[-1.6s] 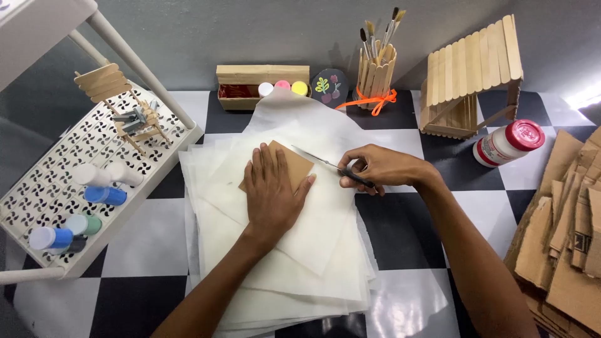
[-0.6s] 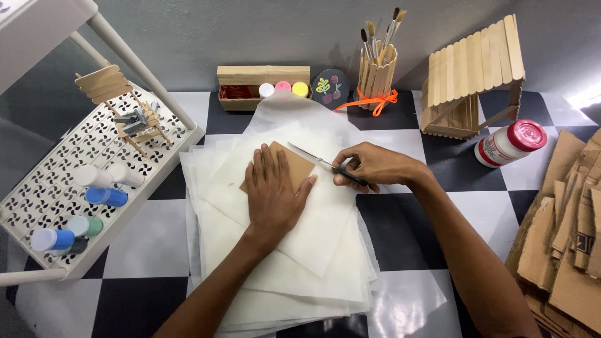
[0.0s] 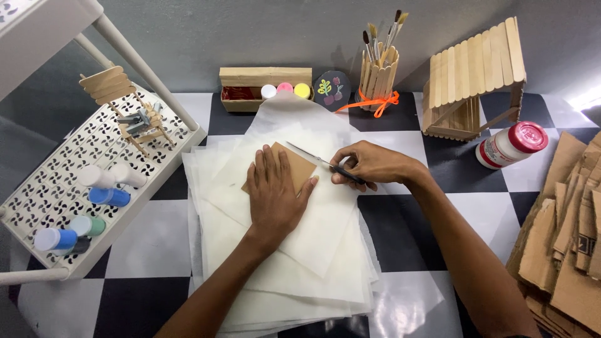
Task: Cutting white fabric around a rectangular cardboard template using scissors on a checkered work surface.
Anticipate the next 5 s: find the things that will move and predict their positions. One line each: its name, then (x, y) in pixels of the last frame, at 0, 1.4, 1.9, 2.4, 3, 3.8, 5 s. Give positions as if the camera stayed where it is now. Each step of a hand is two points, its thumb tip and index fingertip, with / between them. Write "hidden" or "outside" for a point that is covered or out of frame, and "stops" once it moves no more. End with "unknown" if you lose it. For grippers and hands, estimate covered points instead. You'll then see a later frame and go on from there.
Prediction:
black-handled scissors: (332, 167) (321, 162) (334, 164) (359, 141) (356, 140) (354, 135) (320, 139)
rectangular cardboard template: (282, 175) (282, 175) (282, 175) (279, 180) (277, 179) (284, 183) (321, 170)
translucent white fabric sheet: (295, 180) (295, 180) (295, 180) (295, 180) (292, 179) (305, 164) (305, 147)
left hand: (315, 180)/(283, 154) (316, 180)/(283, 153) (292, 175)/(281, 154) (283, 169)/(263, 129) (286, 172)/(266, 108) (295, 152)/(266, 101) (263, 158)/(257, 136)
right hand: (329, 184)/(333, 177) (321, 179)/(325, 173) (340, 181)/(338, 174) (361, 160)/(357, 149) (358, 159)/(353, 147) (355, 156)/(349, 141) (330, 164)/(325, 133)

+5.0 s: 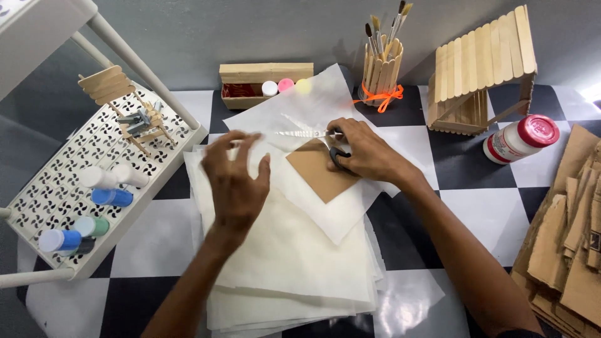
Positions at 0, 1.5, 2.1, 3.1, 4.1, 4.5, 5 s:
black-handled scissors: (323, 137) (316, 150) (306, 161) (328, 132) (387, 176) (390, 180) (395, 181)
rectangular cardboard template: (324, 169) (306, 167) (307, 164) (309, 151) stops
translucent white fabric sheet: (308, 146) (289, 156) (293, 148) (292, 142) (287, 136) stops
left hand: (265, 157)/(258, 136) (311, 200)/(299, 172) (296, 201)/(270, 167) (308, 205)/(312, 183) (306, 203)/(304, 178) (306, 203)/(304, 179) (341, 217)/(336, 202)
right hand: (333, 162)/(328, 131) (326, 174)/(316, 137) (324, 179)/(310, 149) (331, 160)/(325, 127) (393, 194)/(394, 189) (397, 199)/(397, 193) (402, 203)/(404, 193)

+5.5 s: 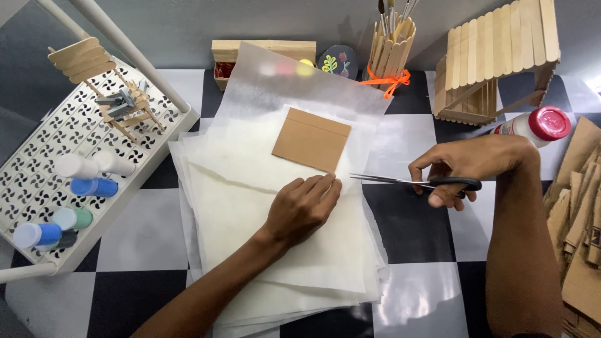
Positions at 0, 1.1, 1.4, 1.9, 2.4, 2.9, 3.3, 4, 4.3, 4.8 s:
black-handled scissors: (417, 183) (423, 185) (402, 189) (391, 185) (387, 185) (384, 185) (381, 184) (374, 184) stops
left hand: (323, 179)/(331, 187) (320, 180)/(331, 184) (329, 184)/(337, 190) (332, 188)/(338, 190) (331, 189)/(337, 191) (332, 188)/(337, 192) (331, 186)/(335, 192) (338, 204)/(343, 193) (337, 204)/(342, 193) (310, 184)/(306, 147)
right hand: (430, 210)/(434, 199) (442, 209)/(435, 205) (421, 207)/(410, 210) (400, 207)/(399, 202) (402, 204)/(395, 202) (395, 207)/(397, 203) (391, 209)/(395, 202) (384, 210)/(378, 201) (383, 212)/(377, 201) (378, 209)/(373, 198)

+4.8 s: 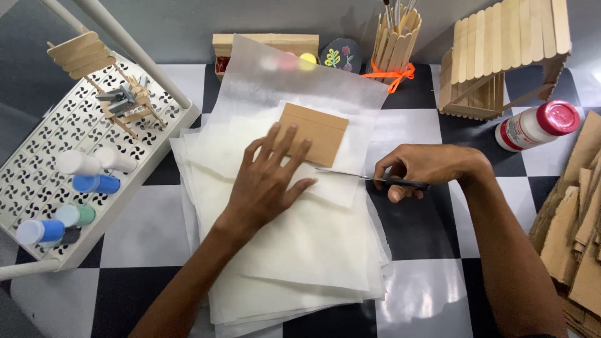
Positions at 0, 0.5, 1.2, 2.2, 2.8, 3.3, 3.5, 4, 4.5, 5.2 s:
black-handled scissors: (374, 178) (370, 178) (361, 178) (354, 178) (342, 177) (340, 176) (336, 174) (338, 175) (335, 174) (328, 172)
left hand: (313, 180)/(310, 143) (314, 184)/(307, 148) (314, 184)/(307, 147) (313, 183)/(306, 147) (313, 184)/(306, 148) (313, 184)/(305, 148) (313, 184)/(306, 148) (331, 207)/(327, 165) (329, 208)/(319, 153) (290, 177)/(254, 131)
right hand: (382, 205)/(377, 194) (380, 208)/(378, 196) (369, 206)/(371, 195) (361, 207)/(365, 178) (350, 206)/(358, 176) (347, 204)/(355, 171) (342, 202)/(351, 170) (344, 201)/(351, 170) (341, 201)/(348, 170) (334, 204)/(343, 171)

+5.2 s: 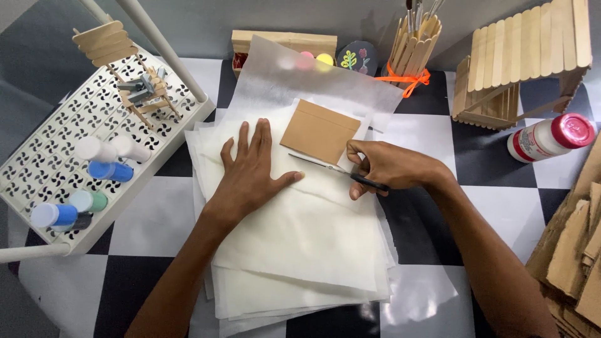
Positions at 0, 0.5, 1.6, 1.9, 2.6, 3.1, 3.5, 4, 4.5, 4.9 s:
black-handled scissors: (341, 171) (337, 169) (331, 168) (331, 168) (323, 166) (321, 165) (323, 166) (370, 179) (439, 149) (414, 134)
left hand: (302, 173)/(268, 126) (304, 173)/(262, 127) (302, 174)/(264, 130) (303, 173)/(263, 131) (303, 174)/(264, 130) (303, 174)/(264, 130) (303, 174)/(264, 130) (302, 169)/(269, 130) (306, 130)/(284, 126) (308, 132)/(284, 112)
right hand: (346, 203)/(356, 171) (341, 196)/(352, 166) (333, 198)/(346, 168) (333, 197)/(348, 166) (327, 191)/(342, 162) (324, 192)/(339, 162) (326, 193)/(339, 162) (375, 210)/(379, 183) (428, 180)/(449, 161) (403, 160)/(424, 141)

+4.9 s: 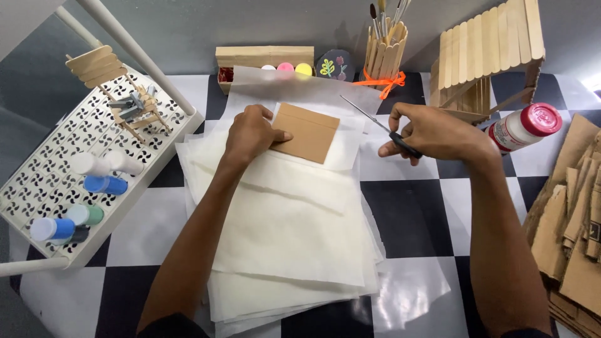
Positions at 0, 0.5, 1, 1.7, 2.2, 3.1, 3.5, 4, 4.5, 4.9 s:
black-handled scissors: (387, 131) (373, 108) (362, 99) (375, 87) (370, 85) (370, 88) (369, 89) (364, 90) (348, 152) (335, 141)
rectangular cardboard template: (304, 133) (305, 124) (300, 119) (297, 123) (303, 130) (306, 130) (305, 129) (295, 123) (245, 84) (259, 94)
small white fabric rectangle: (313, 138) (314, 131) (307, 124) (307, 123) (311, 127) (310, 127) (309, 126) (300, 120) (255, 80) (267, 90)
left hand: (291, 137)/(268, 119) (294, 134)/(282, 117) (284, 135)/(276, 103) (282, 137)/(275, 103) (293, 145)/(284, 109) (292, 129)/(287, 116) (289, 120)/(287, 114) (278, 114)/(277, 110) (219, 83)/(223, 78) (236, 94)/(235, 86)
right hand: (379, 157)/(397, 138) (360, 136)/(371, 114) (341, 126)/(354, 102) (343, 112)/(357, 96) (330, 123)/(355, 91) (332, 123)/(358, 93) (334, 123)/(358, 95) (334, 116)/(357, 93) (343, 183)/(340, 162) (323, 164)/(330, 148)

